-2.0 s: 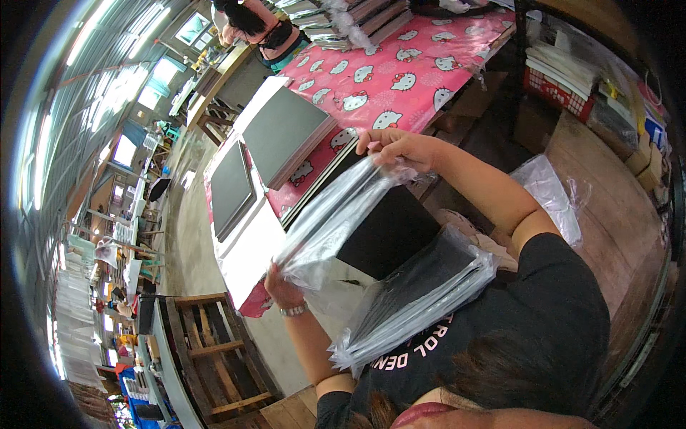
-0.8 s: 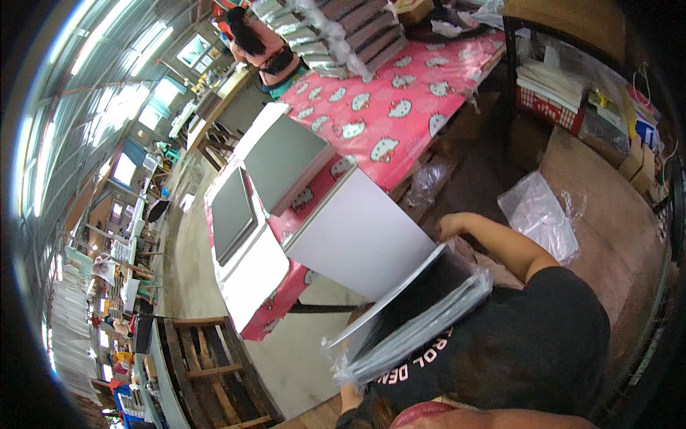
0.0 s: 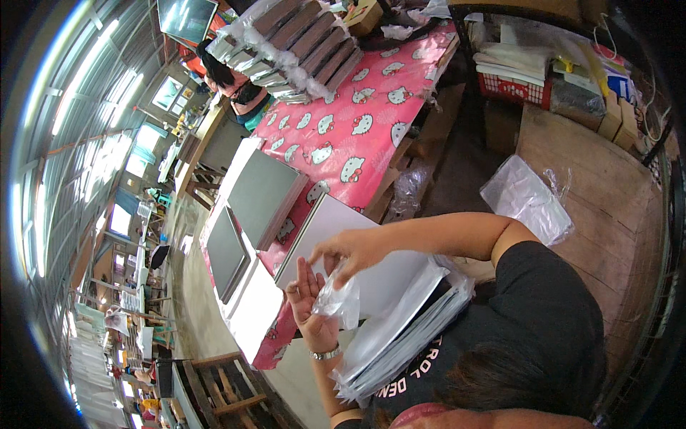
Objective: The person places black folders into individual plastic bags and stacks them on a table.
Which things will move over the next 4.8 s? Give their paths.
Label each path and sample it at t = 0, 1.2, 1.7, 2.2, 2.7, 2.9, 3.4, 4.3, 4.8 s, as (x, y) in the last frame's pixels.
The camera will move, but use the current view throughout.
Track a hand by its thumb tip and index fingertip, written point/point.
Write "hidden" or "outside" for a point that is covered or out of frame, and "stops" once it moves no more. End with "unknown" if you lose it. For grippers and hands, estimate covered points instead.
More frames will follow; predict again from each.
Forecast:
black and white folder: (370, 268) (370, 268) (370, 268) (370, 268) (370, 268) (370, 268) (362, 275) (390, 315) (390, 315)
clear plastic bag: (338, 298) (327, 297) (346, 285) (324, 321) (355, 289) (331, 274) (329, 279) (390, 315) (390, 315)
left hand: (329, 310)/(299, 279) (330, 286)/(323, 283) (319, 328)/(321, 318) (297, 351)/(297, 330) (314, 331)/(324, 321) (298, 316)/(301, 309) (304, 323)/(297, 312) (336, 350)/(334, 350) (245, 311)/(244, 310)
right hand: (335, 278)/(318, 267) (315, 261)/(315, 260) (348, 248)/(358, 259) (375, 271)/(380, 271) (369, 239)/(348, 234) (364, 217)/(339, 210) (369, 224)/(350, 218) (409, 257)/(408, 258) (364, 273)/(359, 273)

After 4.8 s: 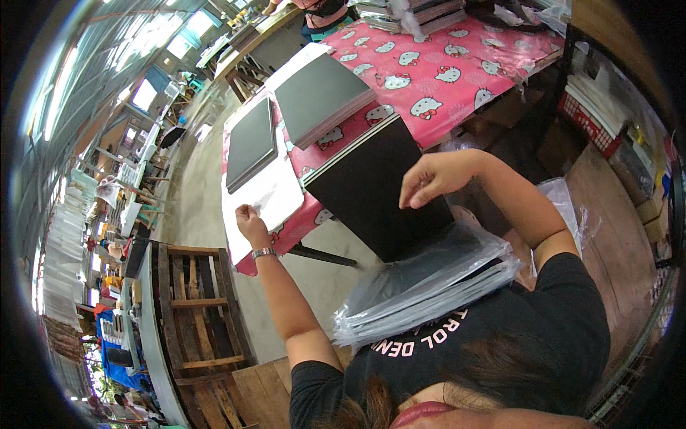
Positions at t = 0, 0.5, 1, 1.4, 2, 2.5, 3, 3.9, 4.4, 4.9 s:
clear plastic bag: (257, 199) (338, 229) (353, 199) (354, 204) (370, 212) (372, 203) (371, 204) (381, 209) (370, 242) (407, 214)
left hand: (253, 205)/(251, 204) (354, 229)/(332, 220) (296, 220)/(321, 199) (312, 196)/(325, 182) (339, 187)/(358, 180) (353, 189)/(350, 183) (346, 178)/(338, 169) (349, 178)/(341, 178) (312, 214)/(326, 220) (344, 268)/(350, 255)
right hand: (413, 207)/(404, 206) (365, 224)/(324, 190) (375, 125)/(370, 123) (367, 160)/(347, 145) (366, 173)/(365, 169) (369, 167)/(367, 159) (360, 166)/(367, 165) (362, 161)/(367, 161) (395, 217)/(395, 223) (422, 162)/(416, 168)

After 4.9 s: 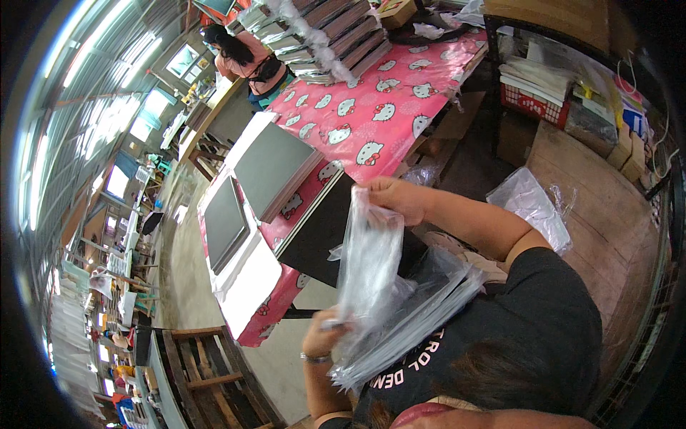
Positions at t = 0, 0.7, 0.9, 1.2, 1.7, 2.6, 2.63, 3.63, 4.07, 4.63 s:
black and white folder: (330, 231) (330, 231) (330, 231) (363, 251) (377, 283) (394, 306) stops
clear plastic bag: (370, 263) (353, 257) (322, 265) (324, 259) (371, 283) (394, 306) stops
clear plastic bag: hidden hidden hidden hidden hidden (269, 331) (290, 326) (337, 299) (343, 301) (368, 258)
left hand: (331, 324)/(334, 311) (320, 314)/(326, 300) (268, 294)/(271, 279) (291, 276)/(277, 263) (326, 316)/(325, 320) (301, 307)/(298, 293) (315, 301)/(312, 286) (289, 279)/(300, 275) (296, 334)/(305, 327) (331, 320)/(342, 312)
right hand: (366, 215)/(363, 221) (363, 187)/(356, 193) (349, 188)/(337, 183) (357, 196)/(341, 183) (406, 225)/(395, 222) (386, 281)/(368, 264) (377, 279)/(357, 258) (337, 279)/(340, 285) (372, 254)/(379, 253) (366, 184)/(357, 187)

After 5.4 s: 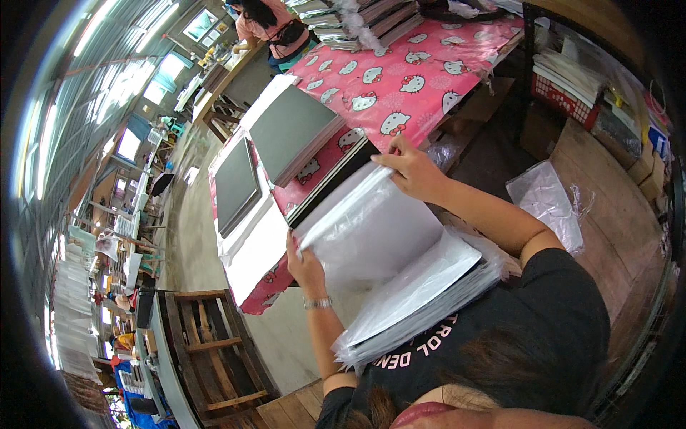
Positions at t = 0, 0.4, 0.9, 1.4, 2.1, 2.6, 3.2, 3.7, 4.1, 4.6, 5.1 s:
black and white folder: (377, 227) (396, 256) (412, 273) (417, 278) stops
black and white folder: (334, 180) (334, 180) (334, 180) (334, 180) (334, 180) (334, 180) (334, 180) (334, 180) (334, 180) (334, 180) (387, 226)
clear plastic bag: (354, 225) (394, 256) (409, 277) (417, 278) stops
clear plastic bag: hidden hidden hidden (329, 268) (355, 248) (351, 248) (349, 270) (376, 234) (376, 245) (360, 224) (348, 230)
left hand: (300, 244)/(289, 232) (345, 289)/(349, 288) (350, 297)/(352, 295) (334, 264)/(315, 233) (331, 227)/(324, 239) (322, 233)/(322, 226) (292, 273)/(307, 268) (348, 293)/(354, 282) (338, 291)/(345, 276) (294, 264)/(301, 246) (291, 242)/(289, 239)
right hand: (391, 173)/(378, 158) (444, 208)/(430, 203) (430, 221)/(427, 222) (348, 251)/(313, 206) (338, 218)/(344, 215) (332, 207)/(344, 217) (399, 259)/(398, 255) (388, 167)/(388, 180) (387, 192)/(390, 201) (396, 161)/(384, 154) (395, 181)/(384, 167)

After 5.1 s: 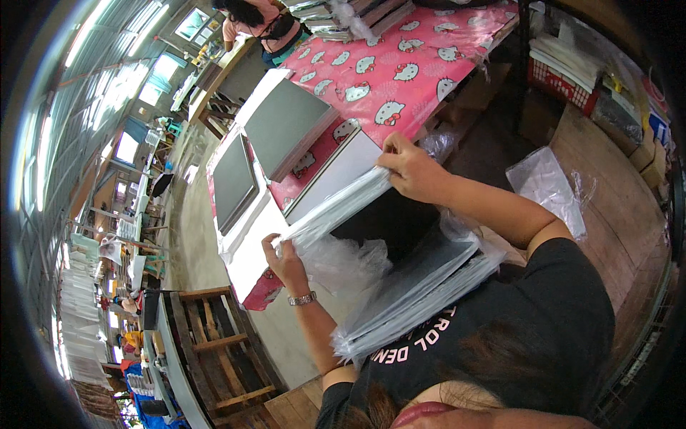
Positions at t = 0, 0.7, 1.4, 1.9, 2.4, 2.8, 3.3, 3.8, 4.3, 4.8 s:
black and white folder: (381, 220) (391, 237) (413, 278) stops
clear plastic bag: (338, 227) (391, 237) (413, 278) stops
clear plastic bag: hidden hidden (310, 287) (349, 249) (353, 233) (357, 231) (334, 272) (363, 230) (377, 210) (351, 212)
left hand: (286, 239)/(283, 237) (373, 290)/(375, 287) (340, 256)/(326, 240) (334, 229)/(317, 212) (321, 208)/(316, 209) (324, 209)/(322, 213) (298, 306)/(314, 292) (341, 277)/(346, 264) (374, 283)/(372, 267) (298, 268)/(303, 245)
right hand: (387, 172)/(374, 159) (457, 214)/(450, 212) (357, 251)/(327, 210) (343, 203)/(340, 201) (331, 179)/(340, 182) (318, 169)/(321, 179) (403, 231)/(404, 236) (385, 176)/(387, 181) (387, 124)/(381, 136) (387, 143)/(376, 137)

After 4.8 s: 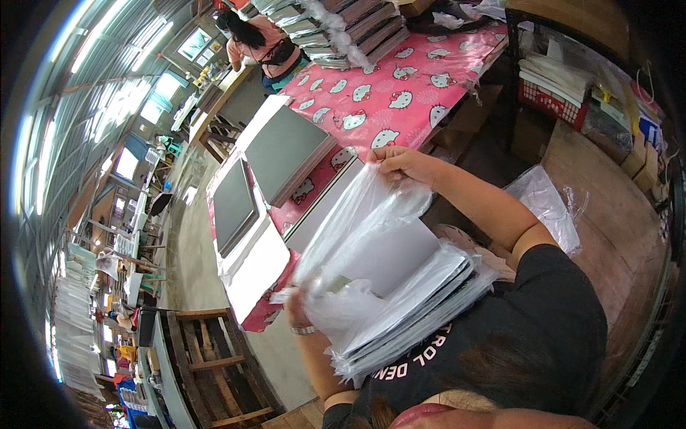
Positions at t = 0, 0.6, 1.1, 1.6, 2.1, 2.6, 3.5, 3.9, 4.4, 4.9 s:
black and white folder: (375, 241) (380, 248) (403, 282) (407, 297) (411, 290) stops
black and white folder: hidden (359, 231) (359, 231) (359, 231) (359, 231) (359, 231) (359, 231) (359, 231) (359, 231) (376, 243)
clear plastic bag: (348, 236) (354, 254) (403, 282) (408, 297) (411, 290) stops
clear plastic bag: hidden hidden hidden (313, 306) (349, 266) (347, 263) (378, 250) (361, 246) (348, 250) (353, 246)
left hand: (298, 290)/(303, 268) (307, 290)/(305, 288) (373, 310)/(374, 318) (277, 279)/(291, 280) (319, 248)/(307, 240) (320, 250)/(314, 251) (333, 306)/(340, 295) (327, 300)/(327, 280) (288, 284)/(293, 266) (305, 283)/(290, 269)
right hand: (381, 170)/(371, 164) (396, 203)/(390, 200) (455, 232)/(450, 233) (428, 279)/(421, 271) (333, 230)/(332, 227) (323, 221)/(333, 225) (390, 202)/(390, 213) (376, 195)/(383, 204) (376, 185)/(364, 179) (388, 192)/(380, 188)

